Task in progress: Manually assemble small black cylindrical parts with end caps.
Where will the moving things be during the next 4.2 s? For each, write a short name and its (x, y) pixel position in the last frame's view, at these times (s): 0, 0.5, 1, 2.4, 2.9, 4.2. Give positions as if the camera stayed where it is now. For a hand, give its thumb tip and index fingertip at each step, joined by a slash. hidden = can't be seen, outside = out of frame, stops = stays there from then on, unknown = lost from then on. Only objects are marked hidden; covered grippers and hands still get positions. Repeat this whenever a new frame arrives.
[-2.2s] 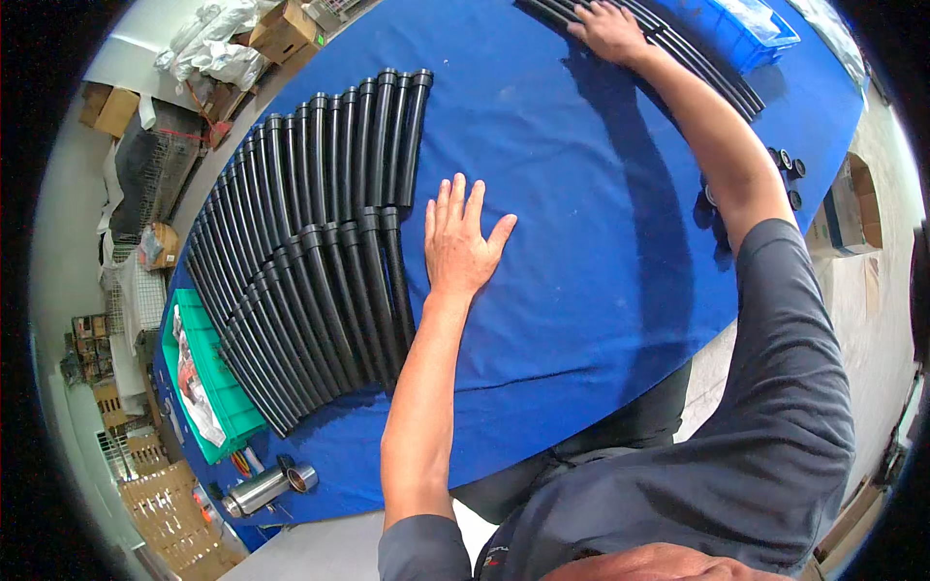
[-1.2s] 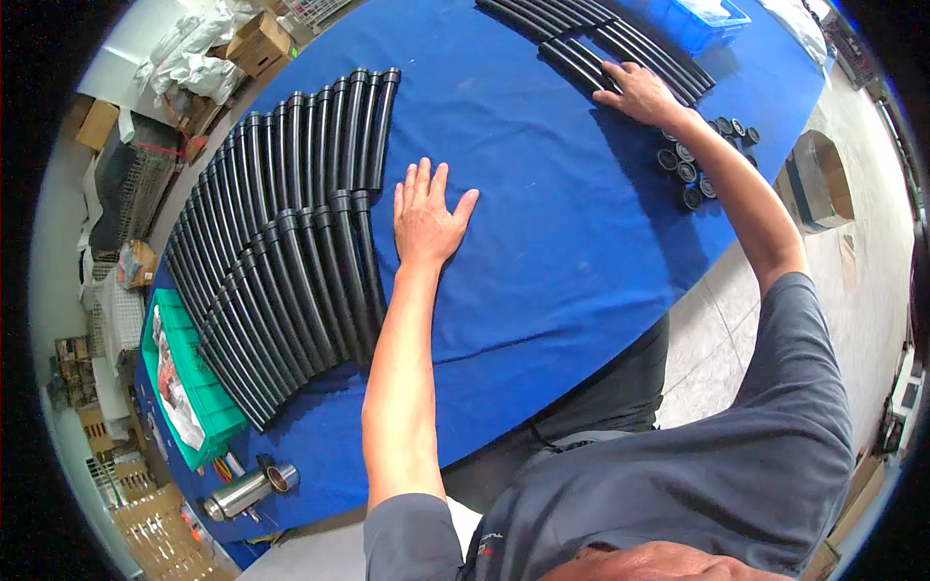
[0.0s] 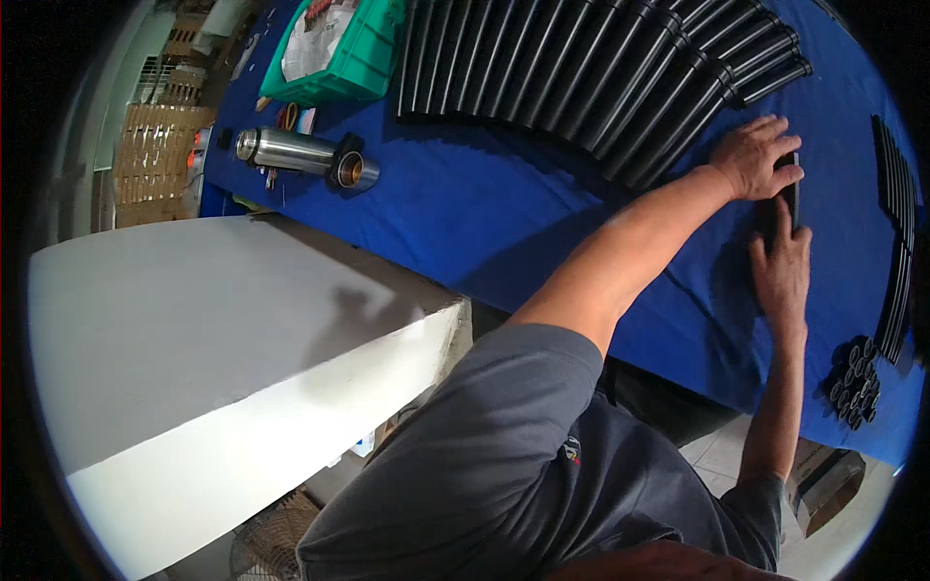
bunch of black tubes: (777, 200) (752, 235) (741, 233) (717, 285) (709, 302) (709, 259)
left hand: (798, 175)/(792, 142) (793, 195)/(791, 172) (787, 184)/(793, 179) (782, 245)/(783, 225) (786, 251)/(784, 246) (731, 216)/(746, 202)
right hand: (761, 235)/(781, 195) (748, 264)/(778, 229) (691, 274)/(725, 221) (691, 321)/(712, 268) (681, 325)/(716, 277) (870, 172)/(888, 172)

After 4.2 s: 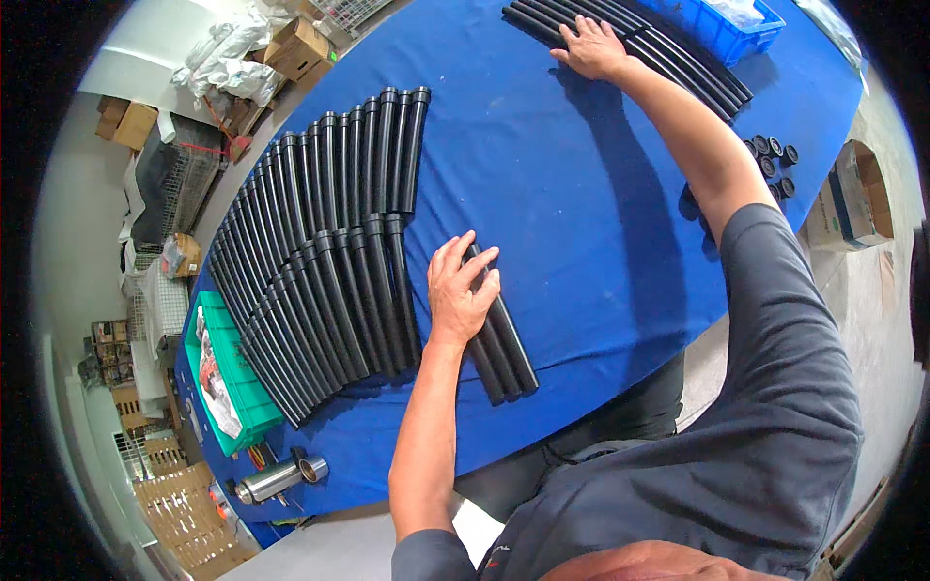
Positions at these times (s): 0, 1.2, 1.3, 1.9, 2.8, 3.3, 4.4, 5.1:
bunch of black tubes: (497, 331) (497, 331) (497, 331) (497, 331) (494, 323) (481, 316) (507, 263) (504, 267)
bunch of black tubes: (549, 26) (520, 58) (515, 73) (561, 238) (526, 297) (525, 302) (545, 232) (531, 251)
black plastic tube: hidden hidden hidden hidden (489, 302) (468, 302) (501, 255) (479, 270)
left hand: (495, 274)/(493, 251) (497, 274)/(495, 250) (492, 269)/(491, 249) (501, 249)/(498, 230) (486, 233)/(477, 204) (530, 372)/(506, 323) (559, 315)/(531, 275) (525, 320)/(488, 282)
right hand: (555, 51)/(564, 21) (528, 79)/(519, 57) (528, 95)/(520, 69) (602, 275)/(590, 234) (529, 318)/(533, 263) (551, 366)/(527, 305) (585, 288)/(565, 243) (564, 307)/(565, 250)

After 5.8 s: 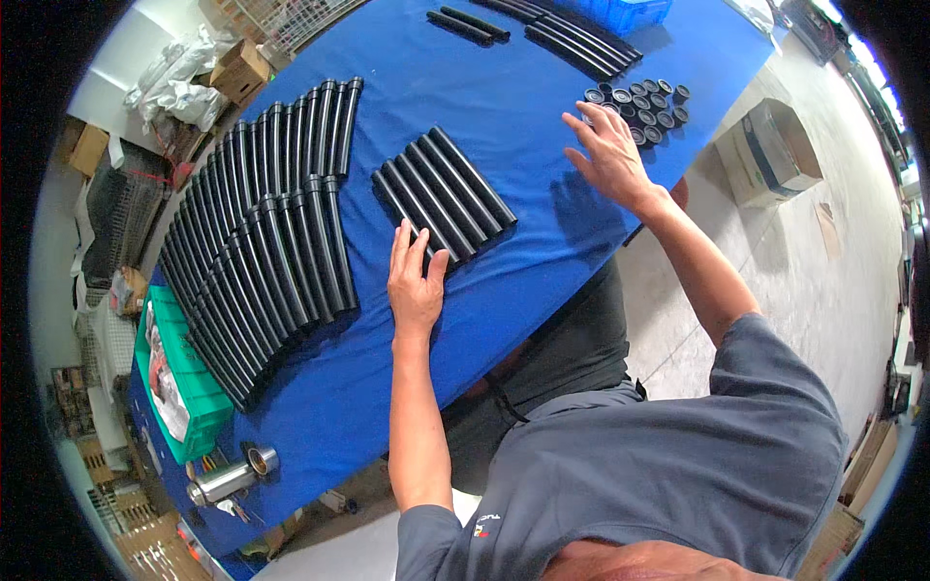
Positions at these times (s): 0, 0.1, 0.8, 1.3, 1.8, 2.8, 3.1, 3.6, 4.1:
black plastic tube: (405, 218) (405, 218) (404, 213) (404, 215) (403, 237) (433, 354) (442, 372) (437, 369) (429, 368)
round black end cap: hidden hidden (570, 118) (548, 174) stops
left hand: (447, 249)/(423, 229) (447, 247)/(423, 228) (451, 244)/(427, 227) (433, 240)/(417, 232) (429, 253)/(408, 229) (417, 373)/(400, 346) (435, 401)/(421, 384) (430, 392)/(416, 371) (426, 391)/(414, 365)
right hand: (571, 152)/(566, 114) (580, 142)/(572, 104) (573, 126)/(571, 102) (564, 181)/(567, 127) (500, 319)/(480, 286) (451, 373)/(422, 343) (458, 378)/(434, 359) (457, 372)/(428, 350) (455, 370)/(428, 345)

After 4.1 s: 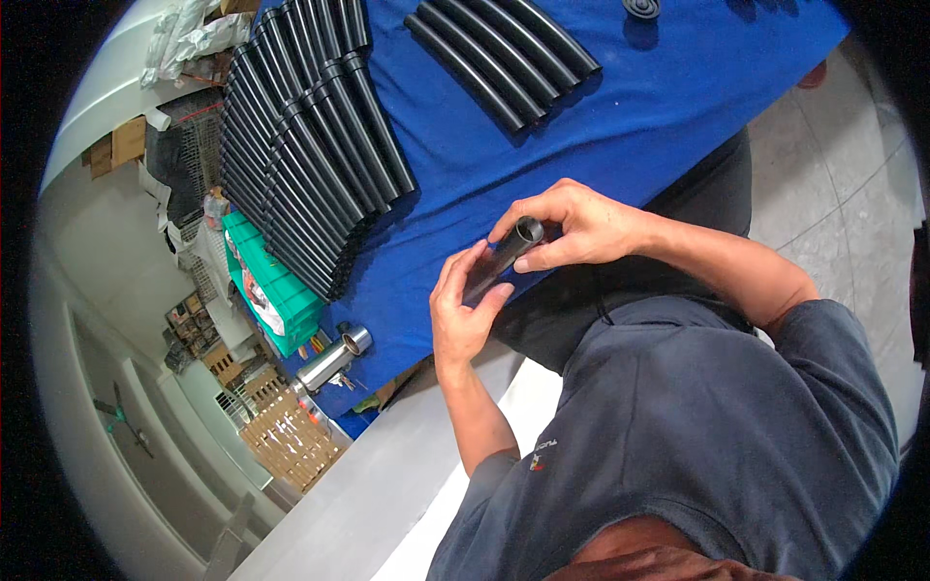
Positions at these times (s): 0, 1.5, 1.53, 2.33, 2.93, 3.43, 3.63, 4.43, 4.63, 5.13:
black plastic tube: (501, 257) (492, 260) (491, 259) (495, 278) (457, 263) (437, 255) (437, 248) (418, 265) (422, 264) (401, 277)
round black end cap: (641, 7) (641, 7) (641, 7) (641, 7) (641, 7) (641, 7) (641, 7) (641, 7) (643, 11) (446, 215)
left hand: (501, 279)/(487, 250) (490, 277)/(480, 245) (490, 277)/(480, 245) (494, 299)/(485, 273) (449, 280)/(446, 248) (439, 280)/(437, 257) (424, 279)/(410, 256) (438, 255)/(430, 239) (434, 255)/(426, 241) (404, 266)/(395, 252)
right hand: (524, 270)/(492, 238) (520, 262)/(481, 231) (520, 262)/(480, 231) (526, 277)/(492, 253) (479, 280)/(441, 273) (459, 259)/(429, 249) (461, 256)/(435, 240) (632, 35)/outside (668, 46)/(623, 10) (472, 220)/(443, 203)

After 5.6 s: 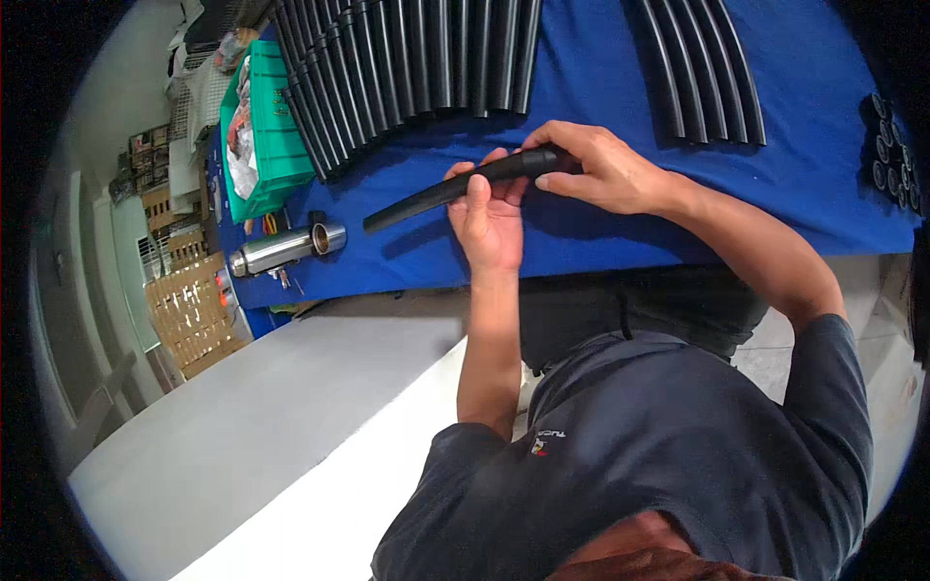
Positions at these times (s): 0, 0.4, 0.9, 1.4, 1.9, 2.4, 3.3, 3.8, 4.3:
black plastic tube: (453, 190) (461, 183) (457, 181) (477, 176) (480, 173) (479, 181) stops
round black end cap: (552, 158) (557, 161) (549, 159) (569, 159) (573, 152) (567, 161) stops
left hand: (476, 179)/(466, 161) (483, 176)/(479, 160) (499, 166)/(487, 155) (460, 181)/(455, 161) (466, 178)/(462, 161) (458, 188)/(455, 170) (476, 190)/(467, 168) (472, 184)/(467, 164) (470, 187)/(467, 167)
right hand: (549, 182)/(536, 148) (554, 179)/(536, 149) (555, 176)/(539, 146) (552, 180)/(537, 145) (554, 176)/(541, 141) (542, 187)/(538, 168) (546, 190)/(544, 164) (548, 180)/(540, 144) (549, 186)/(547, 163)

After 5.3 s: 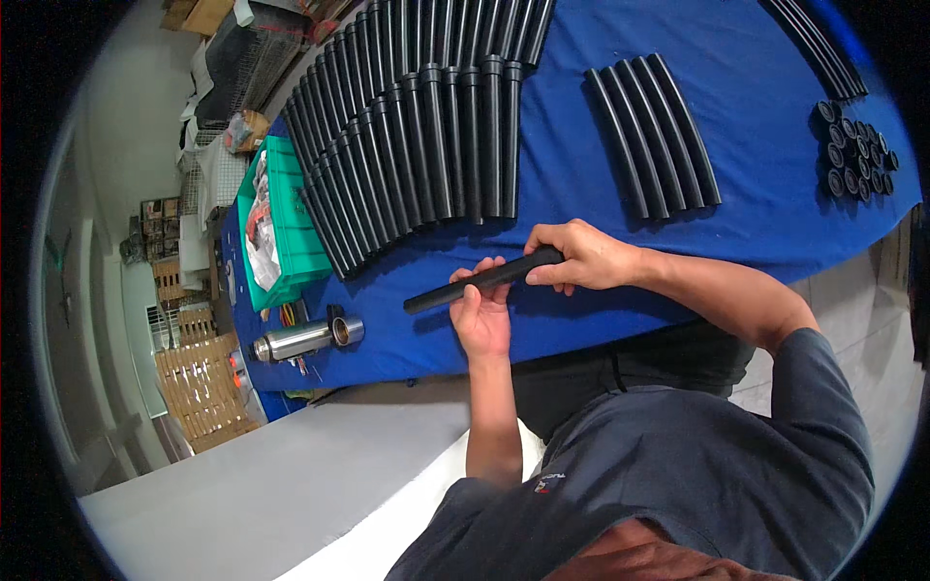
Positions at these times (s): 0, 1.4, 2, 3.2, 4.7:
black plastic tube: (480, 282) (496, 295) (388, 36) (454, 6) hidden
black plastic tube: (619, 142) (619, 142) (619, 142) (619, 142) (593, 140)
round black end cap: (549, 256) (539, 264) outside outside hidden
left hand: (469, 288)/(468, 271) (484, 322)/(476, 291) (395, 73)/(369, 35) (468, 15)/outside (584, 139)/(554, 115)
right hand: (532, 277)/(533, 260) (527, 285)/(522, 274) (528, 302)/(517, 270) unknown

